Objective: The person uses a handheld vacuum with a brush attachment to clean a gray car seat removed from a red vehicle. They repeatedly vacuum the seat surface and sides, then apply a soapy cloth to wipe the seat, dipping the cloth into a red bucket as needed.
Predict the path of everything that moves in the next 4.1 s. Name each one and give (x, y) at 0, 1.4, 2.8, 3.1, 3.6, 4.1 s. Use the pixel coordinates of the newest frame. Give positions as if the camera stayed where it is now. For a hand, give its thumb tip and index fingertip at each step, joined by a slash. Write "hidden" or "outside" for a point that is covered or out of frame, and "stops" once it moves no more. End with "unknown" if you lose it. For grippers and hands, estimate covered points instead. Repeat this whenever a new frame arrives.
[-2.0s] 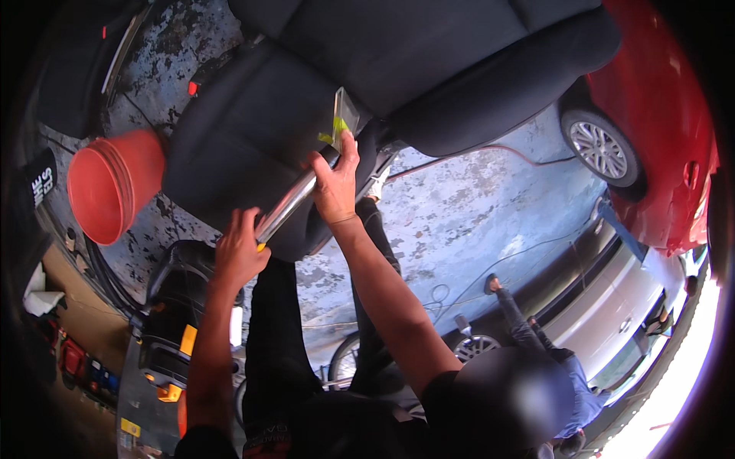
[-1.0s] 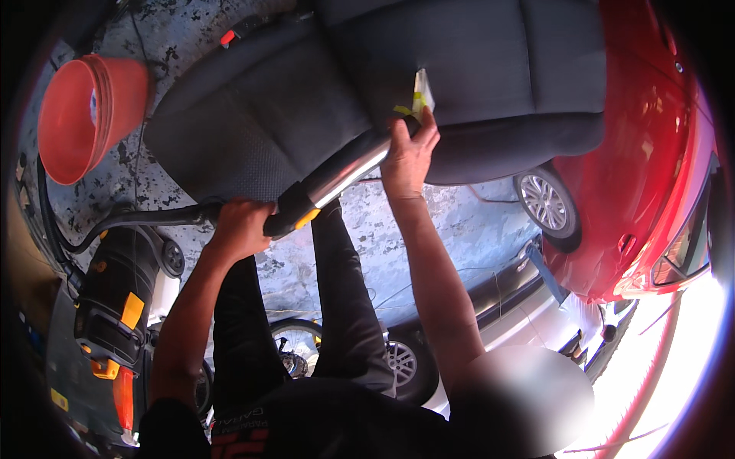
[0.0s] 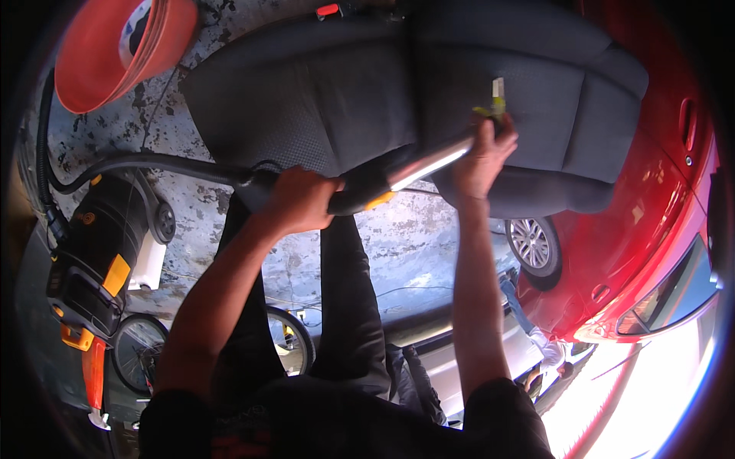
metal vacuum wand with clear nozzle and black hose: (427, 166) (366, 158) (374, 191) (386, 223) (393, 135) (403, 201)
left hand: (323, 209)/(338, 188) (371, 224)/(370, 229) (375, 254)/(374, 261) (379, 282)/(375, 285) (389, 213)/(385, 217) (397, 263)/(391, 264)
right hand: (479, 135)/(474, 117) (375, 115)/(368, 110) (386, 147)/(378, 139) (403, 180)/(394, 172) (404, 81)/(390, 68) (415, 161)/(404, 151)

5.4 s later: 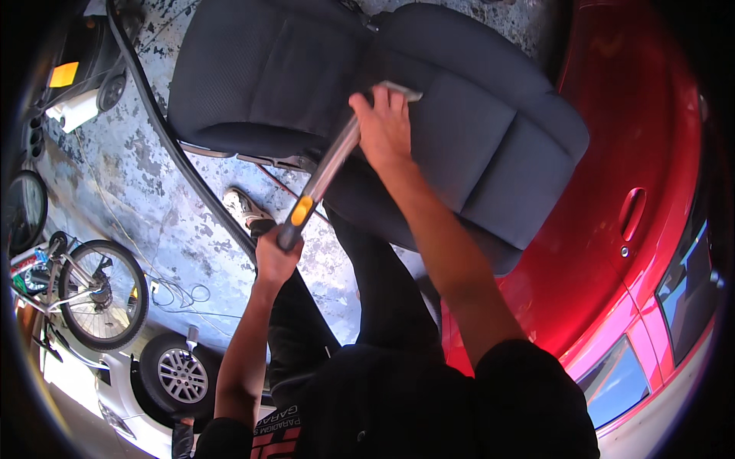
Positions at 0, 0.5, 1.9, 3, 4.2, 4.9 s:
metal vacuum wand with clear nozzle and black hose: (332, 163) (304, 240) (366, 298) (392, 282) (419, 283) (480, 237)
left hand: (298, 238)/(292, 233) (280, 301)/(273, 299) (295, 328)/(285, 325) (323, 327)/(312, 322) (342, 321)/(334, 317) (400, 288)/(392, 276)
right hand: (362, 116)/(354, 99) (339, 191)/(332, 178) (380, 222)/(377, 207) (396, 214)/(392, 200) (429, 227)/(430, 206) (494, 183)/(495, 163)

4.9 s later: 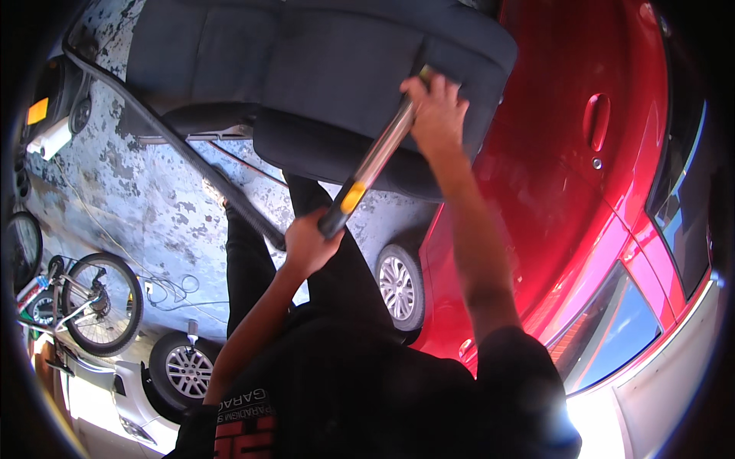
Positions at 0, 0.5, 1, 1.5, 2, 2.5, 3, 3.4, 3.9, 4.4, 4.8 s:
metal vacuum wand with clear nozzle and black hose: (384, 148) (402, 180) (358, 214) (244, 185) (151, 104) (117, 99) (206, 64) (193, 86) (215, 66) stops
left hand: (339, 228)/(330, 218) (347, 261)/(336, 249) (310, 286)/(303, 272) (182, 301)/(174, 290) (110, 213)/(102, 207) (72, 180)/(66, 179) (123, 105)/(124, 100) (103, 95)/(117, 75) unknown
right hand: (416, 107)/(409, 86) (449, 137)/(445, 115) (408, 182)/(404, 163) (300, 158)/(281, 114) (215, 84)/(213, 40) (128, 168)/(138, 141) (185, 74)/(201, 62) unknown

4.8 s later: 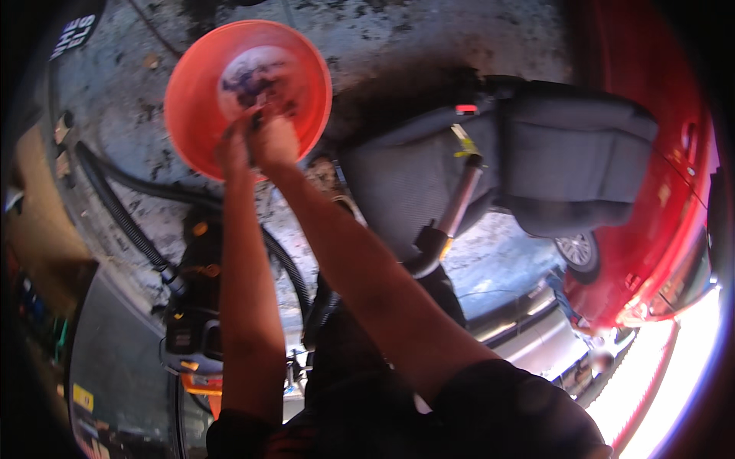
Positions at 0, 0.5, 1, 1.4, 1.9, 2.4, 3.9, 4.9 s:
dark wet cloth: (253, 133) (253, 158) (554, 200) (597, 143) (526, 133) (503, 132) (555, 160) (562, 200)
left hand: (233, 116)/(244, 117) (237, 126)/(240, 134) (479, 179)/(467, 153) (419, 158)/(410, 137) (417, 159)/(410, 138) (413, 154)/(408, 135) (413, 157)/(413, 140) (413, 157)/(411, 140)
right hand: (245, 117)/(256, 122) (276, 128)/(296, 107) (572, 194)/(576, 176) (582, 141)/(600, 138) (528, 155)/(524, 143) (497, 155)/(494, 145) (549, 181)/(549, 173) (556, 224)/(556, 207)

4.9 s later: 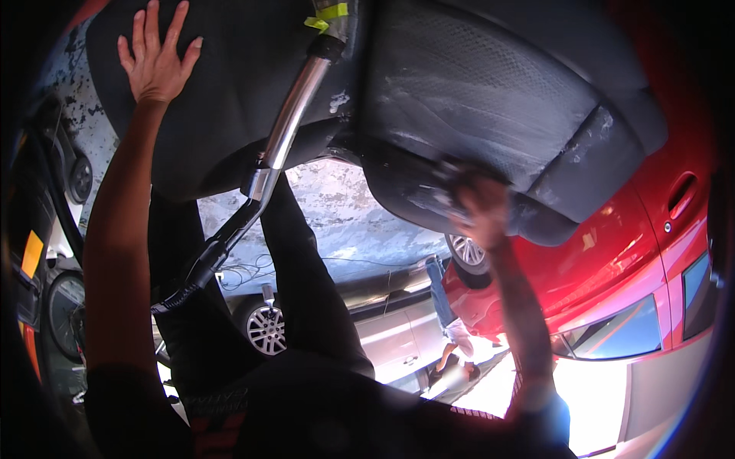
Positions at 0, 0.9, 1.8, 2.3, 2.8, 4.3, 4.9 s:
metal vacuum wand with clear nozzle and black hose: (292, 112) (295, 116) (307, 307) (564, 209) (444, 92) (289, 147) (289, 194)
dark wet cloth: (465, 178) (346, 106) hidden hidden hidden hidden hidden
left hand: (201, 34)/outside (296, 177)/(278, 142) (233, 340)/(232, 261) (463, 269)/(519, 190) (294, 116)/(321, 64) (286, 216)/(283, 211) (284, 246)/(284, 236)
right hand: (443, 210)/(451, 185) (337, 90)/(355, 76) (450, 208)/(535, 170) (591, 159)/(613, 160) (502, 83)/(518, 78) (319, 71)/(312, 62) (324, 128)/(317, 119)

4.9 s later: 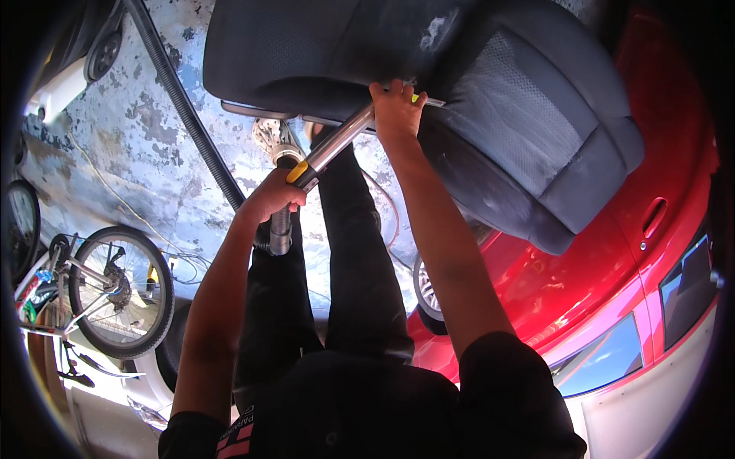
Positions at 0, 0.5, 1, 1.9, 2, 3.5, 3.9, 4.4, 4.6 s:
metal vacuum wand with clear nozzle and black hose: (339, 140) (387, 108) (402, 114) (423, 157) (433, 141) (388, 214) (372, 250) (363, 220) (347, 177)
left hand: (302, 202)/(304, 193) (337, 174)/(337, 152) (362, 175)/(356, 161) (369, 228)/(363, 196) (381, 211)/(377, 177) (347, 291)/(337, 279) (332, 320)/(321, 307) (324, 288)/(316, 265) (303, 249)/(301, 240)
right hand: (381, 102)/(379, 92) (441, 70)/(435, 52) (445, 68)/(441, 57) (471, 109)/(471, 96) (483, 91)/(484, 77) (430, 167)/(433, 151) (415, 196)/(416, 183) (420, 164)/(420, 154) (394, 132)/(394, 124)

